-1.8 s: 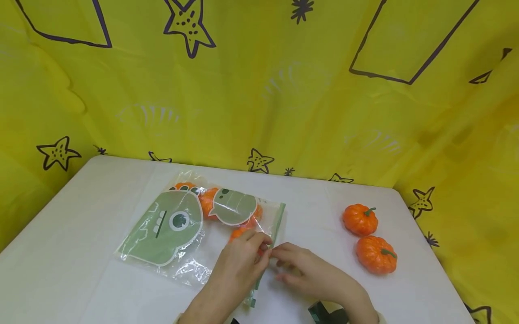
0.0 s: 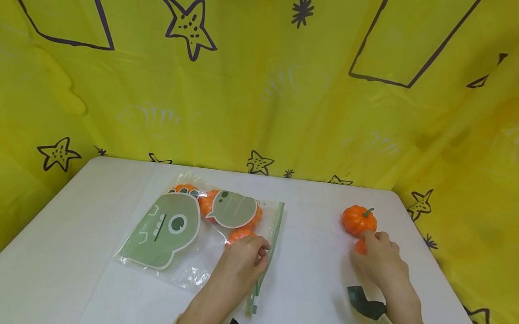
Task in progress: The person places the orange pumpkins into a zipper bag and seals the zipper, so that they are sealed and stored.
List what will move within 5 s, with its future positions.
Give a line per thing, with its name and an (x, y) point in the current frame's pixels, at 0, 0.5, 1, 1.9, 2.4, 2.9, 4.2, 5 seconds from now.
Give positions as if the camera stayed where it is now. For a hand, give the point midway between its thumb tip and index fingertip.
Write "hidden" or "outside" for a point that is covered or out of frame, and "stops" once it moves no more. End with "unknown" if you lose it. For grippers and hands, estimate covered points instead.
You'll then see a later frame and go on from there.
small orange pumpkin: (362, 246) (345, 248) (336, 244) (295, 251) (281, 254) (278, 252) (257, 243) (248, 237)
right hand: (363, 245) (347, 242) (339, 242) (297, 251) (283, 252) (283, 250) (281, 258) (282, 261)

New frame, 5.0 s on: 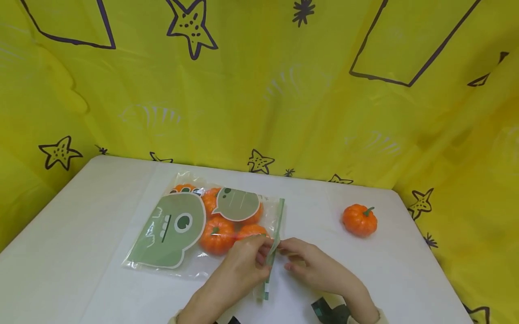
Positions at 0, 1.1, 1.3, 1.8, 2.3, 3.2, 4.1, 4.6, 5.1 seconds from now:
small orange pumpkin: (359, 220) (359, 220) (358, 217) (356, 218) (358, 220) (353, 222) (318, 235) (299, 242) (287, 244)
right hand: (283, 259) (333, 223) (347, 220) (352, 226) (356, 225) (354, 226) (317, 231) (298, 240) (291, 237)

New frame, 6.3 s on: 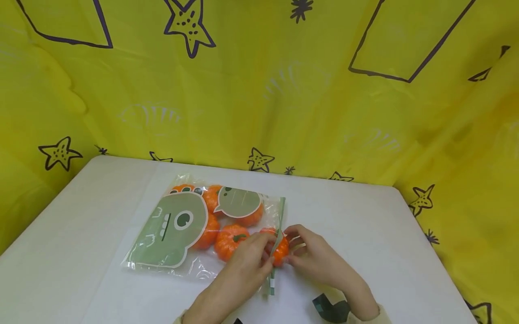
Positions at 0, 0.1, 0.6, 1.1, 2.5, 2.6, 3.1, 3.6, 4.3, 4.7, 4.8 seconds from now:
small orange pumpkin: (274, 246) (274, 246) (266, 240) (259, 237) (252, 238) stops
right hand: (286, 249) (290, 250) (288, 261) (283, 255) (285, 258) (284, 258) (283, 260) (287, 255) (277, 289) (280, 292) (280, 292)

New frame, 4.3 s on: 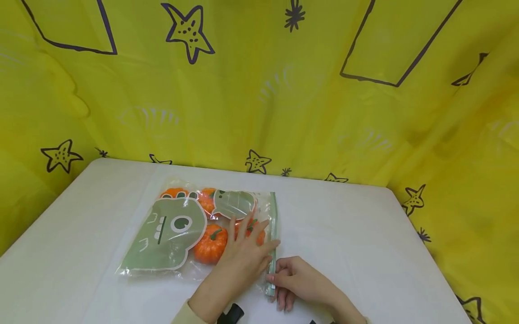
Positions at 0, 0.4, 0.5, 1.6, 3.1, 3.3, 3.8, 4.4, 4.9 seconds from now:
left hand: (278, 248) (273, 245) (273, 252) (271, 263) (271, 269) stops
right hand: (273, 284) (276, 287) (276, 287) (277, 284) (274, 256) (273, 251) (274, 246) (274, 237) (273, 230)

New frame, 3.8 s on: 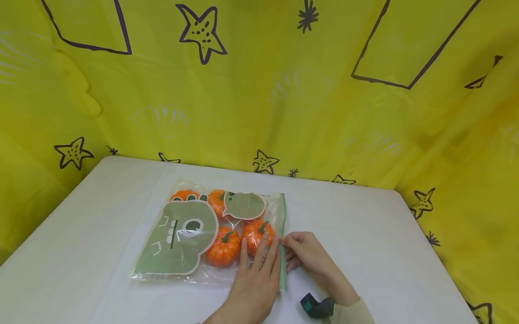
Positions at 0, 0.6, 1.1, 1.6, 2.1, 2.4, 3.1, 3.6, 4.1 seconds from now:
right hand: (282, 247) (282, 238) (281, 230) (282, 226) (285, 222) (284, 219) (282, 210) (282, 206) (282, 201)

